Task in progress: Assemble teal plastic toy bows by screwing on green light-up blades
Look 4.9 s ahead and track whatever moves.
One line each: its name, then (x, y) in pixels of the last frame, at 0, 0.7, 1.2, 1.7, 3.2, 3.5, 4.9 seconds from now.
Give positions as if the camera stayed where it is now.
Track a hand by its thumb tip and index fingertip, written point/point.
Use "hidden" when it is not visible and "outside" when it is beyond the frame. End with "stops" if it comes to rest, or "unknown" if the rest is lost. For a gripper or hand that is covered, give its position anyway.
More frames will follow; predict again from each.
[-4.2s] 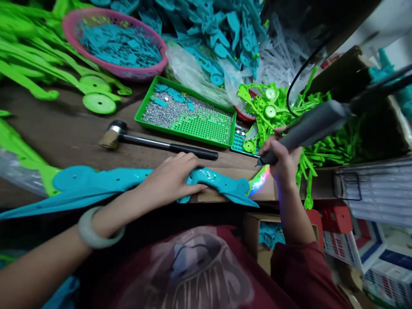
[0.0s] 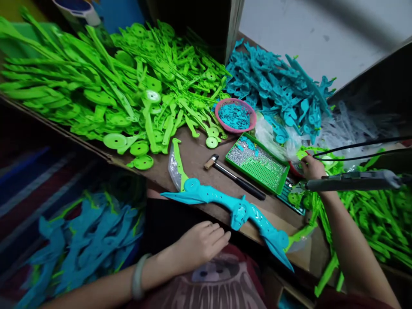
assembled teal bow with green blades: (239, 211) (239, 211) (239, 211) (242, 205) (254, 219) (247, 210) (250, 232)
left hand: (223, 239)/(229, 235) (216, 234)/(227, 233) (236, 231)/(244, 227) (250, 218)/(256, 209) (212, 201)/(220, 197) (217, 197)/(222, 193) (156, 197)/(164, 175)
right hand: (301, 161)/(299, 163) (301, 161)/(298, 161) (326, 211)/(326, 211) (272, 225)/(266, 225) (274, 239)/(281, 228) (275, 231)/(274, 220) unknown

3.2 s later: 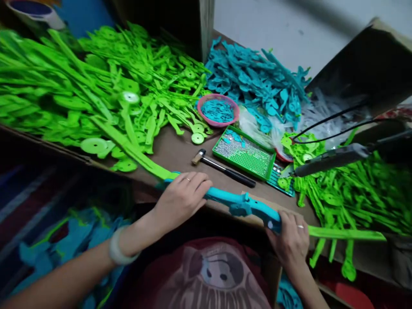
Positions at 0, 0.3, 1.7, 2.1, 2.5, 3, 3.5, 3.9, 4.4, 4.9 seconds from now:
assembled teal bow with green blades: (241, 204) (234, 197) (235, 214) (217, 204) (220, 212) (241, 221) (228, 223) (232, 219) (242, 216) (239, 206)
small black-handled mallet: (223, 169) (223, 169) (223, 169) (223, 169) (223, 169) (215, 166) (208, 174) (196, 185) (222, 222) (320, 238)
left hand: (197, 193)/(204, 188) (202, 189)/(207, 185) (131, 191)/(140, 173) unknown
right hand: (262, 219)/(268, 208) (262, 211)/(261, 202) unknown

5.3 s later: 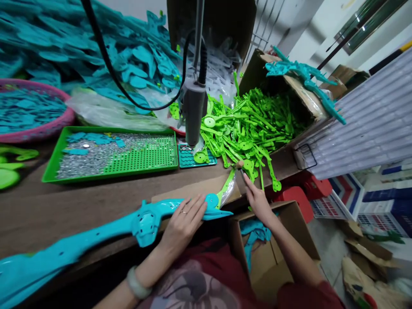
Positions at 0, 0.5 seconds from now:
small black-handled mallet: (247, 185) (235, 221)
right hand: (250, 191)/(245, 179) (243, 230)/(237, 210)

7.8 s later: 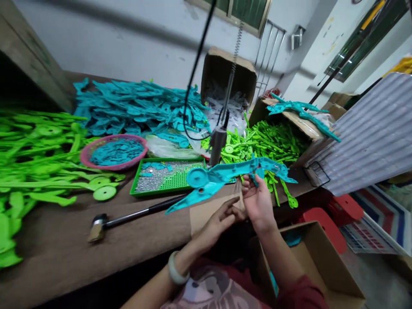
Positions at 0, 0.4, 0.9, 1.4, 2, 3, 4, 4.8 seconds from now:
teal bow half shell: (251, 169) (237, 184) (220, 196) (220, 196) (220, 196) (220, 196) (218, 204) (197, 212)
thin red and blue LED wire: (241, 196) (208, 241) (180, 225) (186, 217) (198, 217) (215, 229) (227, 199) (227, 206)
left hand: (233, 212)/(241, 201) (170, 254)/(176, 260) (155, 202)/(157, 193) (175, 201)/(182, 191) (183, 234)/(180, 219) (148, 220)/(149, 227) (204, 219)/(214, 212) (196, 206)/(203, 209)
right hand: (251, 172)/(247, 176) (234, 188)/(234, 191) (225, 210)/(231, 200) (194, 222)/(193, 213) (209, 216)/(205, 214) (283, 183)/(282, 176) (247, 185)/(245, 184) (264, 169)/(264, 172)

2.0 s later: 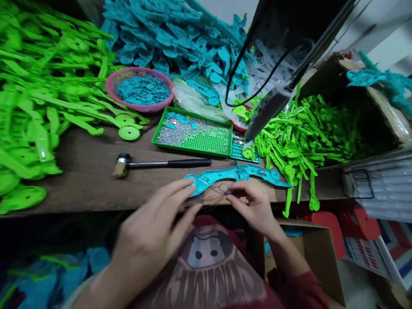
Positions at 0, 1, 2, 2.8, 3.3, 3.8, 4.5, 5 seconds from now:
teal bow half shell: (241, 173) (241, 173) (237, 182) (216, 186) (218, 193) (217, 196) stops
thin red and blue LED wire: (218, 194) (233, 214) (249, 180) (251, 191) (231, 191) (228, 191) stops
left hand: (199, 208)/(199, 191) (165, 183)/(165, 191) (220, 191)/(231, 188) (218, 180)/(222, 183) (214, 190)/(220, 183) (220, 203)/(224, 193) (219, 204)/(220, 196) (221, 203)/(221, 192)
right hand: (230, 197)/(226, 193) (325, 188)/(326, 179) (279, 175)/(276, 173) (312, 165)/(308, 169) (228, 194)/(229, 199) (230, 197)/(228, 201) (229, 197)/(226, 202) (232, 195)/(230, 199)

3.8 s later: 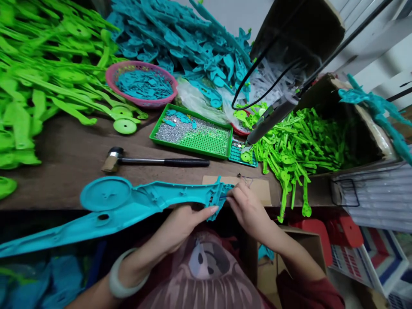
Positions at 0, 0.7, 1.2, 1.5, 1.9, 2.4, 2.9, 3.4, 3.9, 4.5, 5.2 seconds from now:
teal bow half shell: (216, 197) (212, 197) (213, 196) (211, 196) (210, 195) (207, 188) (205, 192) (208, 187) (211, 191) stops
thin red and blue LED wire: (227, 192) (223, 194) (225, 195) (223, 196) (219, 196) (214, 192) (204, 194) (205, 186) (206, 180) (206, 188) (207, 188)
left hand: (220, 204)/(222, 194) (218, 204)/(219, 197) (220, 204)/(220, 193) (218, 203)/(219, 197) (216, 202)/(217, 193) (217, 199)/(219, 196) (215, 208)/(217, 195) (216, 200)/(214, 193) (201, 185)/(200, 178) (197, 186)/(196, 189) (193, 182)/(192, 187)
right hand: (229, 199)/(226, 203) (228, 199)/(224, 203) (231, 197)/(228, 201) (229, 197)/(226, 200) (225, 195)/(222, 198) (220, 194)/(217, 193) (207, 195)/(202, 196) (204, 177)/(205, 179) (206, 182)/(210, 174) (219, 192)/(218, 195) (227, 199)/(222, 195)

